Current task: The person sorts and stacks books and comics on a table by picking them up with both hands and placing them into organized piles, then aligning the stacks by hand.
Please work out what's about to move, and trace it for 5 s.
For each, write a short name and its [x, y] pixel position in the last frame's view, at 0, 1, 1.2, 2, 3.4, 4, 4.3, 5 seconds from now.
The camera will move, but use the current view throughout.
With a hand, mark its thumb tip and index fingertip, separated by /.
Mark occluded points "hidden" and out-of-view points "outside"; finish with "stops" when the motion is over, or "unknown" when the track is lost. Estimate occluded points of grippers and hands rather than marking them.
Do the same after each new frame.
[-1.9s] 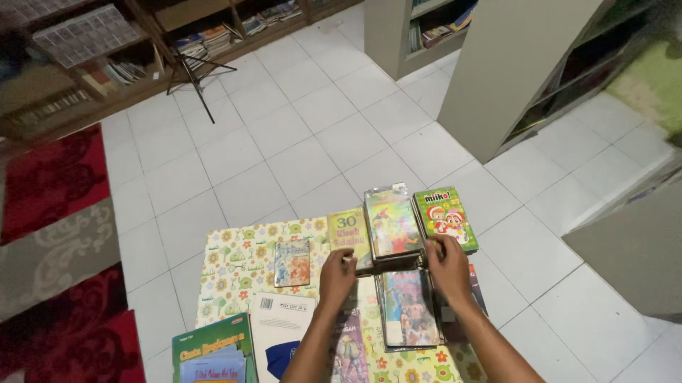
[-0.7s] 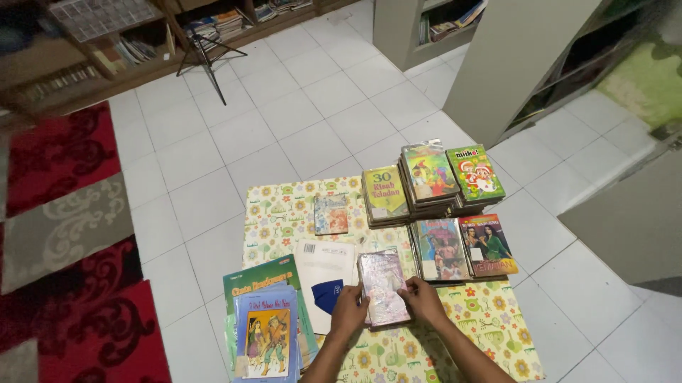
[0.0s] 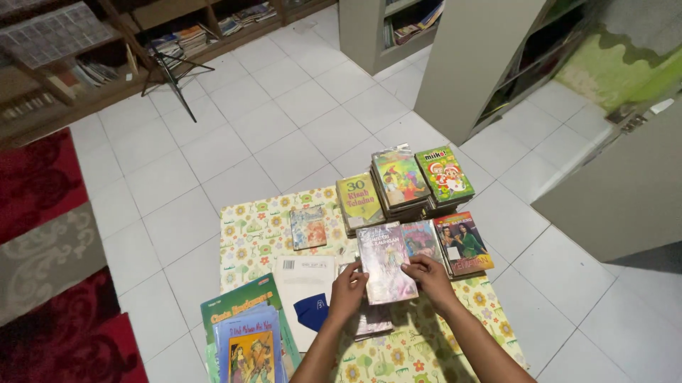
purple Misteri Gua Raungan paperback: [386, 263] [402, 178] [401, 178] [401, 173] [401, 173] [401, 173] [401, 173] hidden
purple Misteri Gua Raungan paperback: [372, 314] [372, 314] [372, 314] [372, 314] [367, 301] [381, 271] [397, 232] [394, 182]
left hand: [366, 277]/[361, 264] [388, 185]/[381, 178] [389, 186]/[381, 182] [371, 224]/[369, 220] [348, 299]/[347, 289] [361, 269]/[359, 255] [375, 237]/[372, 211] [381, 179]/[376, 168]
right hand: [407, 268]/[406, 266] [424, 176]/[424, 172] [422, 179]/[422, 176] [434, 192]/[441, 185] [372, 291]/[380, 277] [396, 264]/[397, 253] [414, 222]/[418, 211] [413, 164]/[416, 159]

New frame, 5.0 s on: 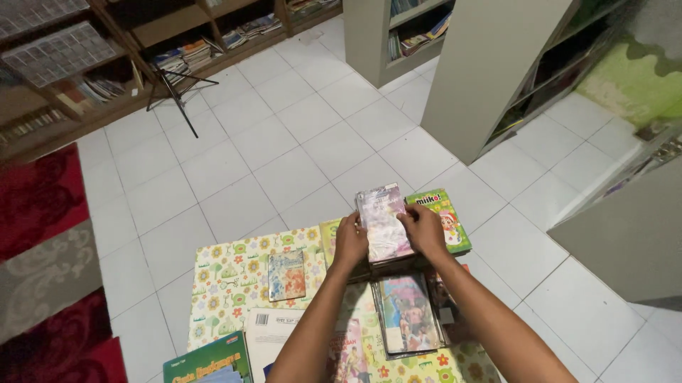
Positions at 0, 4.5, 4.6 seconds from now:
left hand: [363, 231]/[359, 216] outside outside

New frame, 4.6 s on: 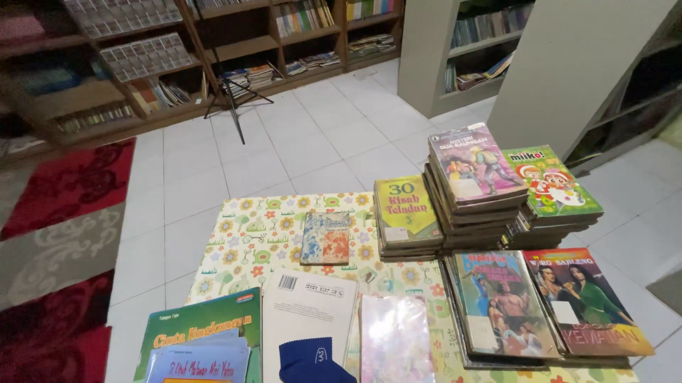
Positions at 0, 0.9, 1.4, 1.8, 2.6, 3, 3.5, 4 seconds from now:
left hand: [117, 356]/[117, 362] [319, 301]/[314, 293] [310, 300]/[305, 291] [313, 301]/[306, 283] [312, 299]/[302, 279] [312, 300]/[302, 280] [315, 300]/[303, 291] [311, 302]/[303, 284]

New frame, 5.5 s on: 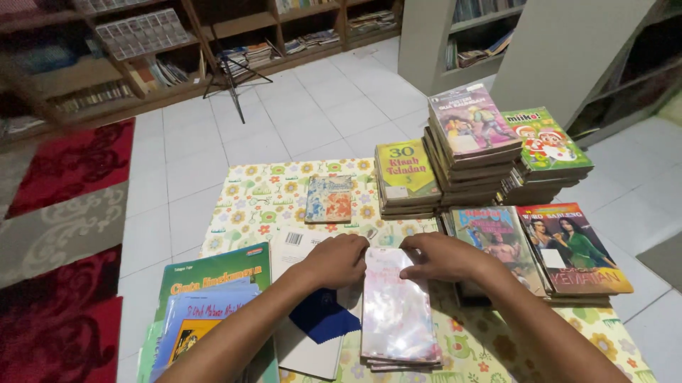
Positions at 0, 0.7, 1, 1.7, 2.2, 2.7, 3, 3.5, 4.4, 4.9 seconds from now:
pink Misteri Labah-Labah Perak paperback: [396, 302] [391, 293] [395, 265] [397, 233] [423, 214] [462, 205] [473, 193] [478, 108] [474, 120] [474, 120]
left hand: [364, 262]/[361, 254] [368, 253]/[366, 238] [370, 229]/[366, 215] [379, 226]/[382, 213] [397, 217]/[399, 204] [434, 208]/[431, 189] [441, 194]/[429, 175] [444, 124]/[436, 106] [436, 142]/[425, 132] [378, 232]/[375, 224]
right hand: [406, 274]/[407, 255] [410, 255]/[410, 242] [419, 229]/[421, 219] [422, 216]/[419, 207] [449, 217]/[443, 196] [493, 214]/[488, 192] [504, 201]/[500, 178] [505, 120]/[505, 105] [513, 109]/[517, 100] [430, 217]/[427, 209]

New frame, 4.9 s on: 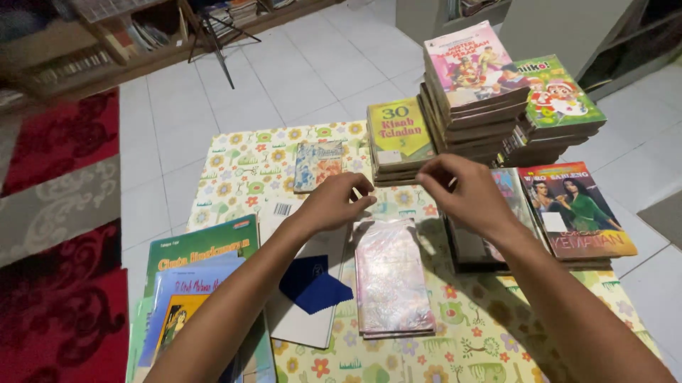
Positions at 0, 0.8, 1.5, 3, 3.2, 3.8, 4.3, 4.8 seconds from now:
pink Misteri Labah-Labah Perak paperback: [392, 277] [394, 284] [385, 242] [473, 105] [479, 57] [469, 64] [473, 67] [479, 69]
left hand: [371, 201]/[369, 193] [372, 252]/[363, 233] [372, 236]/[373, 226] [432, 106]/[424, 82] [439, 65]/[427, 47] [436, 72]/[422, 63] [439, 75]/[423, 67] [457, 47]/[433, 62]
right hand: [426, 183]/[424, 175] [404, 259]/[409, 234] [404, 218]/[412, 201] [505, 100]/[507, 78] [514, 51]/[517, 26] [496, 52]/[497, 44] [500, 57]/[502, 49] [502, 48]/[508, 47]

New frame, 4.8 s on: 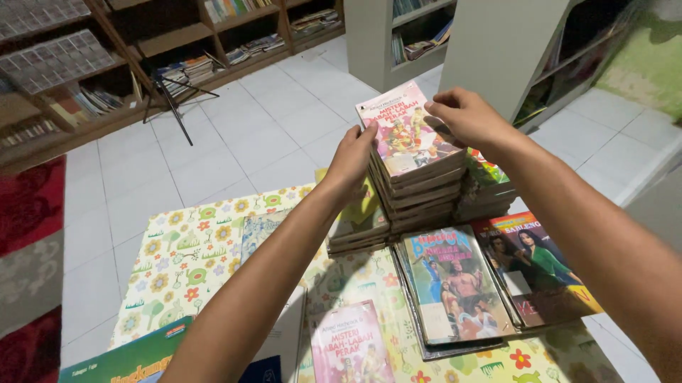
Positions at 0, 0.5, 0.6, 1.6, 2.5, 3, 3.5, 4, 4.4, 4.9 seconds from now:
pink Misteri Labah-Labah Perak paperback: [350, 352] [350, 352] [350, 352] outside [350, 347] [384, 322] [436, 261] [419, 139] [415, 136] [413, 139]
left hand: [381, 120]/[364, 128] [385, 108]/[363, 125] [384, 120]/[362, 129] [329, 360]/[309, 332] [324, 330]/[324, 320] [347, 309]/[350, 303] [389, 245]/[390, 242] [377, 140]/[368, 135] [374, 138]/[372, 138] [354, 172]/[354, 176]
right hand: [428, 109]/[436, 104] [428, 93]/[430, 106] [439, 93]/[437, 102] [356, 345]/[355, 316] [372, 290]/[366, 266] [418, 288]/[409, 279] [466, 227]/[454, 213] [447, 114]/[443, 108] [437, 111]/[437, 117] [461, 112]/[463, 111]

